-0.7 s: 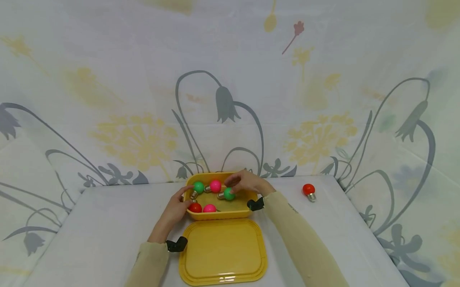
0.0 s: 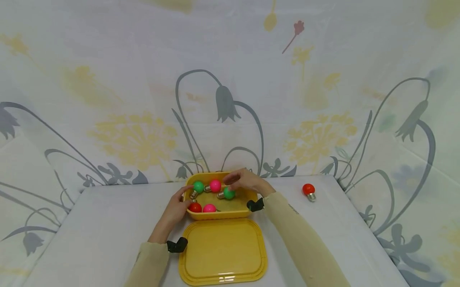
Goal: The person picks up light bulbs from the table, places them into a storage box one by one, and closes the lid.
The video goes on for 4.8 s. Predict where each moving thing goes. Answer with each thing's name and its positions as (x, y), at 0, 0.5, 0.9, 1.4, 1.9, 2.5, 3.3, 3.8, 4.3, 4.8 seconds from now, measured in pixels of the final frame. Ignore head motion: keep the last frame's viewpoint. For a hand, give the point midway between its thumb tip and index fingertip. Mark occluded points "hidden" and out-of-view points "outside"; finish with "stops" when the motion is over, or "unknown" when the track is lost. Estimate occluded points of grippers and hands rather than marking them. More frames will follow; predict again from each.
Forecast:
right hand: (228, 185) (229, 180) (231, 178) (237, 176) (247, 176) (263, 176) (286, 178) (300, 179) (312, 181) (310, 187)

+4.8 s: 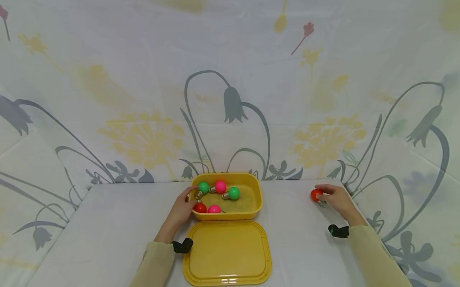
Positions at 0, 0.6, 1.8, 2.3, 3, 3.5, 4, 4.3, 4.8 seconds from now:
red light bulb: (317, 196) (317, 197) (317, 198) (317, 197) (317, 197) (313, 195) (307, 195) (305, 194) (299, 194)
right hand: (316, 190) (316, 193) (317, 193) (316, 194) (317, 194) (312, 192) (307, 190) (304, 190) (299, 190)

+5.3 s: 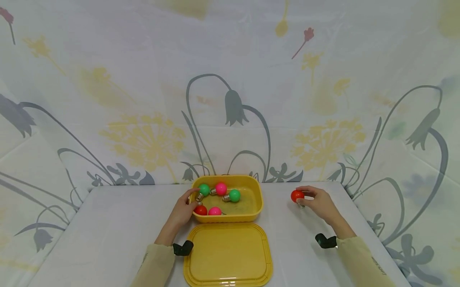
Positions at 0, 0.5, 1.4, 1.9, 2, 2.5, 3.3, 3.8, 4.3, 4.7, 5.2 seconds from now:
red light bulb: (298, 197) (295, 199) (290, 199) (284, 200) (283, 200) (277, 200) (270, 197) (267, 196) (265, 195) (262, 194) (254, 191)
right hand: (297, 194) (295, 196) (290, 197) (284, 198) (283, 198) (277, 198) (269, 196) (267, 194) (265, 192) (262, 191) (255, 189)

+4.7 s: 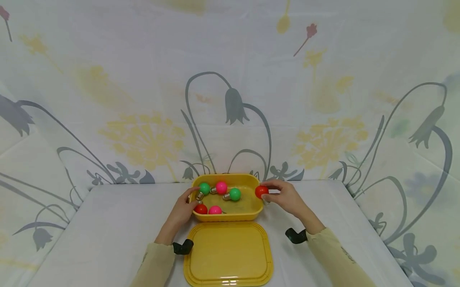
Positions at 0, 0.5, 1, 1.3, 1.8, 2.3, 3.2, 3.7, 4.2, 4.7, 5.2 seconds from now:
red light bulb: (262, 193) (255, 191) (248, 188) (243, 185) (238, 187) (235, 195) (236, 200) (238, 203) stops
right hand: (262, 191) (256, 188) (248, 184) (244, 182) (238, 183) (234, 190) (236, 196) (237, 200) stops

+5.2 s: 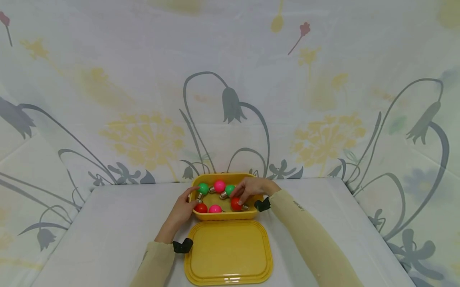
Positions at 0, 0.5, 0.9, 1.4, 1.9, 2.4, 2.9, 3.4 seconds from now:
right hand: (236, 200) (235, 198) (235, 196) (234, 194) (235, 192) (239, 191) (243, 191) (249, 190)

